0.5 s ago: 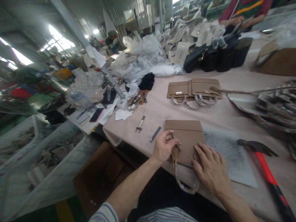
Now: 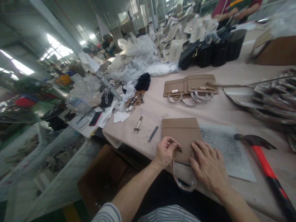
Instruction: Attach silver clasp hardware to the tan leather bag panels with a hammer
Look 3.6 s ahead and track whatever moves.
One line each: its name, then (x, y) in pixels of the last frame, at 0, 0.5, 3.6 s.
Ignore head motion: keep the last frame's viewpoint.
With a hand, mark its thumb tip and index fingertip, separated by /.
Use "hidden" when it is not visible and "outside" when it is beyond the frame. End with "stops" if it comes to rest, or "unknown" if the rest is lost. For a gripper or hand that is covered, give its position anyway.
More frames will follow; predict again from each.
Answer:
thin metal hole punch: (174, 144) (178, 146) (182, 150)
left hand: (178, 142)/(175, 143) (179, 147)/(182, 148) (185, 153)/(186, 153)
right hand: (193, 156)/(192, 144) (193, 156)/(192, 144) (215, 158)/(219, 145)

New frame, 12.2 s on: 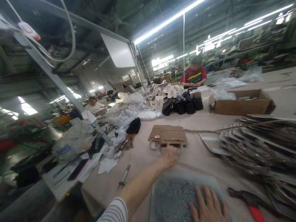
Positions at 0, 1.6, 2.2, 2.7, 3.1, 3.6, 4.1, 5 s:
tan leather bag panel with silver clasp: (173, 134) (173, 188) stops
two-pronged metal punch: (124, 176) (121, 171) (124, 171) (144, 193) (142, 193) (144, 190) (145, 192) (145, 186)
left hand: (178, 153)/(175, 154) (128, 183)/(128, 182) (130, 175)/(127, 178) (152, 201)/(153, 195) (150, 200)/(151, 196) (152, 199)/(154, 197) (153, 199)/(154, 197) (152, 194)/(153, 192)

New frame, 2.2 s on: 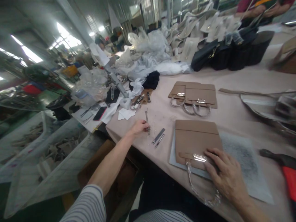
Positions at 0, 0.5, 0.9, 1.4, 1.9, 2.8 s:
two-pronged metal punch: (147, 121) (174, 142) (171, 141) (174, 140) (175, 141) (174, 136)
left hand: (153, 125)/(150, 128) (180, 148)/(180, 144) (179, 148)/(178, 145) (181, 147)/(181, 145) (182, 147)/(180, 145) (181, 143)/(179, 142)

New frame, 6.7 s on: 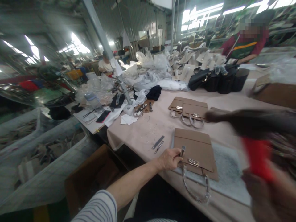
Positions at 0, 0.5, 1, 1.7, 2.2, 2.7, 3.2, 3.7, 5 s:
two-pronged metal punch: (182, 152) (182, 153) (181, 155) (175, 154) (176, 159) (174, 145) (198, 157) (200, 158) (200, 157)
left hand: (180, 159)/(182, 158) (180, 160)/(183, 159) (181, 161)/(183, 159) (180, 159)/(181, 157) (181, 160)/(180, 159) (182, 151)/(181, 150) (208, 164)/(205, 162) (210, 166)/(208, 163) (211, 165)/(209, 162)

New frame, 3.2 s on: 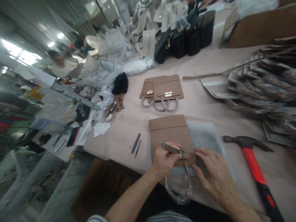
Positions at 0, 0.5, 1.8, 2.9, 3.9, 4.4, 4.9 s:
tan leather bag panel with silver clasp: (170, 138) (170, 138) (170, 138) (173, 141) (178, 153) (175, 154) (173, 153)
two-pronged metal punch: (172, 149) (175, 148) (175, 147) (178, 148) (174, 157) (168, 161) (171, 163)
left hand: (182, 154)/(180, 151) (186, 155)/(183, 151) (186, 153)/(185, 149) (186, 155)/(188, 152) (187, 168)/(187, 164) (181, 174)/(182, 167) (184, 176)/(184, 170)
right hand: (195, 163)/(194, 154) (194, 163)/(194, 154) (195, 162)/(192, 154) (198, 167)/(197, 161) (193, 188)/(188, 175) (190, 190)/(184, 176) (189, 189)/(184, 174)

